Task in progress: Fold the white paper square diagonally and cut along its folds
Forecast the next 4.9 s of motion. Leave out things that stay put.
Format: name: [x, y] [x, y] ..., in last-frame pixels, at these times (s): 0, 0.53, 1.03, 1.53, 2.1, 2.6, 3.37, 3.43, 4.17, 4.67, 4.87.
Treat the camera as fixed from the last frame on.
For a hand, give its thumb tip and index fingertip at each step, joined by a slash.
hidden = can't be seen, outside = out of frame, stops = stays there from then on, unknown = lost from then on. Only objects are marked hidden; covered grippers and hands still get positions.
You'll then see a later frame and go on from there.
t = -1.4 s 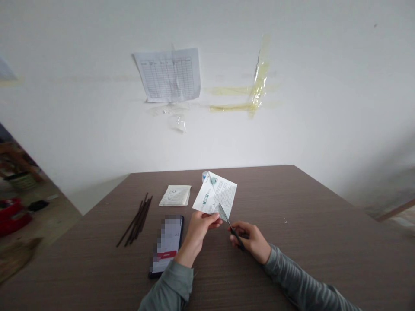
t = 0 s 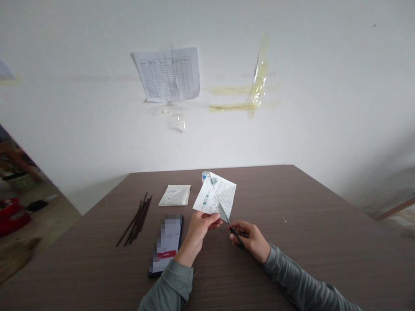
white printed paper square: [215, 196] [217, 197] [217, 197] [217, 196] [215, 194] [217, 209] [225, 210] [226, 208] [228, 204] stops
black-handled scissors: [231, 228] [231, 227] [231, 227] [231, 227] [241, 217] [248, 209] [244, 214] stops

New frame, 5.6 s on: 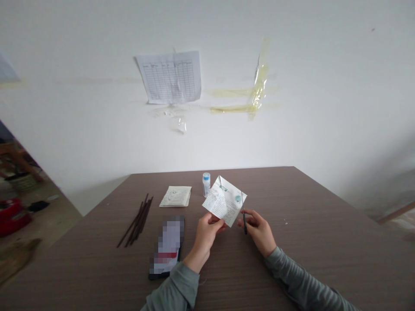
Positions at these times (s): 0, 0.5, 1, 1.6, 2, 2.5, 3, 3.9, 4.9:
white printed paper square: [225, 200] [211, 193] [208, 193] stops
black-handled scissors: [244, 216] [238, 223] [234, 232] stops
left hand: [228, 220]/[224, 216] [221, 210]/[212, 212] stops
right hand: [236, 219]/[239, 214] [231, 226]/[232, 225] [225, 239]/[230, 238] stops

